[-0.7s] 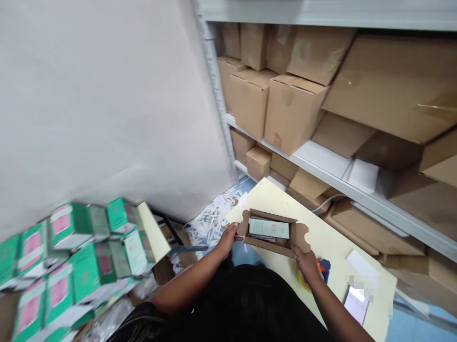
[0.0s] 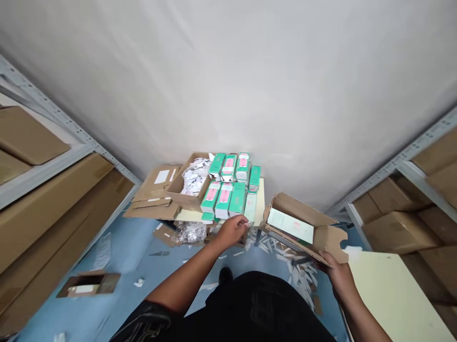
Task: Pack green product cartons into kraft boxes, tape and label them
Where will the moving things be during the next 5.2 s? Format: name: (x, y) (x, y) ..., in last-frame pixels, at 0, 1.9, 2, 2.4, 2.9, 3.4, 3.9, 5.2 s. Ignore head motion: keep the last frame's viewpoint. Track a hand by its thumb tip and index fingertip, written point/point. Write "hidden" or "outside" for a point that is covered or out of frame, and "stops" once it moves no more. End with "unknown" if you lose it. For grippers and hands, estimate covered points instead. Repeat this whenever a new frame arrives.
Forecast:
small kraft box with pale green carton: (298, 229) (238, 204) (248, 208) (323, 271) (406, 333) (413, 320) (415, 320) (428, 324)
small clear plastic packet: hidden (228, 208) (238, 210) (308, 266) (390, 324) (404, 316) hidden hidden
left hand: (248, 224)/(249, 224) (217, 187)/(220, 174) (230, 197)/(232, 183) (302, 243)/(306, 233) (391, 304)/(388, 286) (397, 291)/(400, 293) (410, 286)/(412, 283) (431, 312)/(415, 312)
right hand: (320, 250)/(319, 247) (262, 225)/(264, 227) unknown

